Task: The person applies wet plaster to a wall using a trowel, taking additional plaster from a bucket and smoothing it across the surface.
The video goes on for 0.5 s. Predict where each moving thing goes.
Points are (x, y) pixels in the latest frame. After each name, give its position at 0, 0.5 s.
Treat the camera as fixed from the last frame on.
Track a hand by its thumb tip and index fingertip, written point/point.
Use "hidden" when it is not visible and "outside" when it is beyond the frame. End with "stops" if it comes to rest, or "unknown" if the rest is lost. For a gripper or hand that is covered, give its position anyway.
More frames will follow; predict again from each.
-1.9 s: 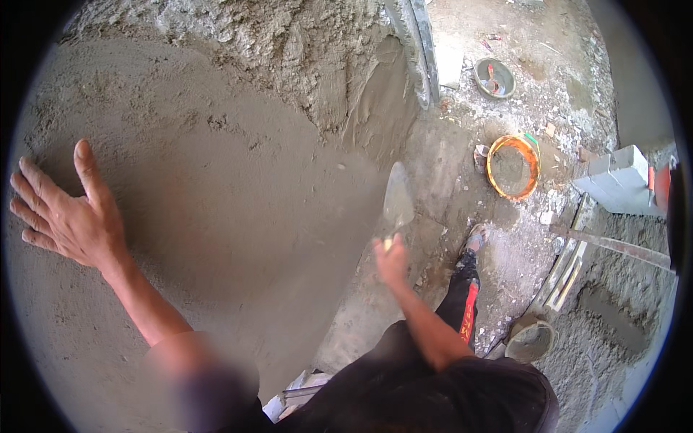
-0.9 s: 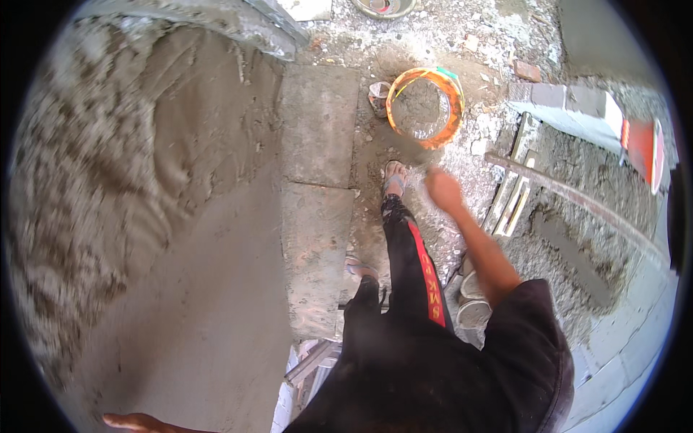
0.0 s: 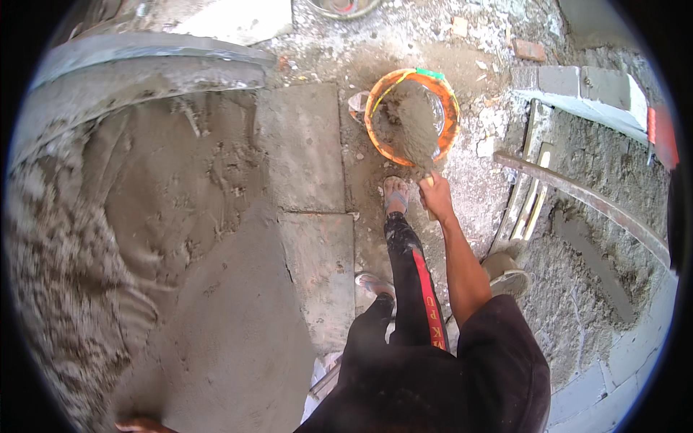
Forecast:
pointed steel trowel with wooden handle: (420, 146) (457, 243)
right hand: (422, 179)/(422, 181) (358, 259)/(372, 257)

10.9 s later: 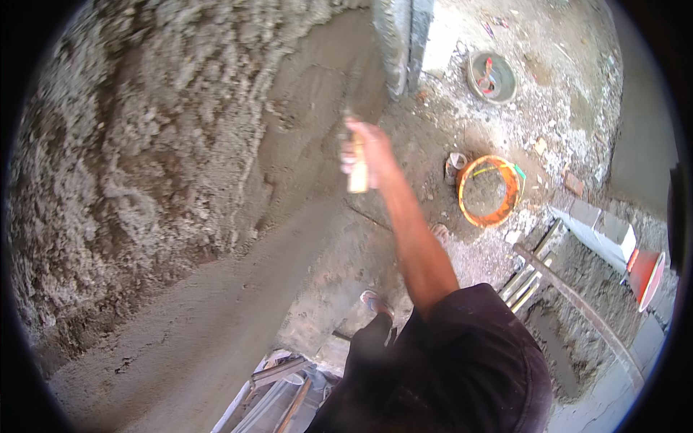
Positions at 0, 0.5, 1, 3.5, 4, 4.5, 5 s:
pointed steel trowel with wooden handle: (351, 124) (495, 212) (506, 198) (246, 279) (211, 273) (436, 244) (474, 191)
right hand: (345, 123)/(344, 133) (499, 230)/(502, 231) (500, 215)/(502, 216) (267, 287)/(262, 295) (217, 282)/(222, 287) (443, 257)/(448, 249) (484, 208)/(488, 208)

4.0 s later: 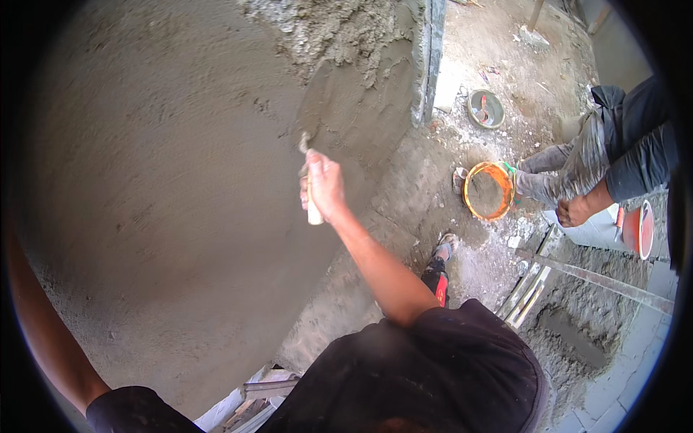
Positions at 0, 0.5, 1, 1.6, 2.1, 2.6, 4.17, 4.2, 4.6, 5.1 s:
pointed steel trowel with wooden handle: (309, 146) (452, 222) (478, 198) (470, 206) (484, 204) (531, 180) (332, 129) (343, 123) (350, 124) (330, 154)
right hand: (313, 150)/(306, 169) (459, 231)/(462, 229) (488, 209)/(491, 211) (465, 206)/(464, 211) (475, 217)/(475, 219) (494, 170)/(500, 174) (350, 138)/(358, 145) (358, 133)/(366, 139) (360, 132)/(352, 148) (341, 174)/(345, 180)

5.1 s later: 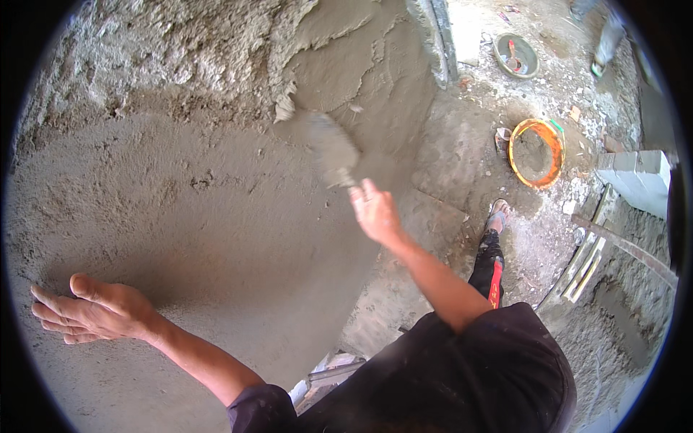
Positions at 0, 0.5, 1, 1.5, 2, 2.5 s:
pointed steel trowel with wooden handle: (340, 163) (399, 77) (340, 199) (546, 152) (527, 173) (528, 173)
left hand: (83, 289)/(32, 286) (83, 280)/(30, 284) (100, 268)/(48, 279) unknown
right hand: (356, 185)/(365, 187) (404, 89)/(405, 90) (364, 216)/(372, 213) (549, 165)/(550, 165) (521, 180)/(525, 184) (522, 190)/(521, 191)

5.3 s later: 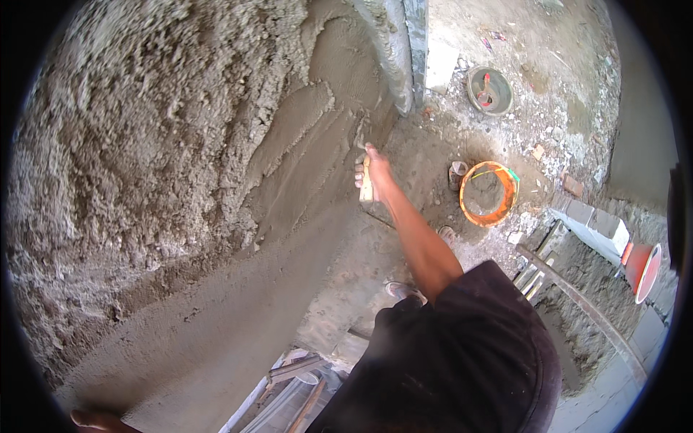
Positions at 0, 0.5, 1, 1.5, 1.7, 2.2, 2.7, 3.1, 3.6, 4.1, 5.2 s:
pointed steel trowel with wooden handle: (362, 146) (306, 172) (419, 283) (524, 291) (512, 245) (471, 211) (514, 267) (526, 307) (470, 322) (408, 319) (404, 381)
orange bucket with yellow and green handle: (488, 193) (488, 193) (488, 193) (488, 193) (488, 193) (488, 193) (489, 198) (490, 231) (430, 350) (370, 393) (337, 363)
right hand: (367, 144)/(357, 159) (310, 170)/(311, 193) (418, 285)/(424, 279) (524, 304)/(527, 300) (513, 265)/(515, 260) (479, 221)/(478, 219) (508, 291)/(513, 286) (518, 332)/(524, 328) (471, 324)/(477, 313) (430, 332)/(433, 322) (406, 396)/(403, 391)

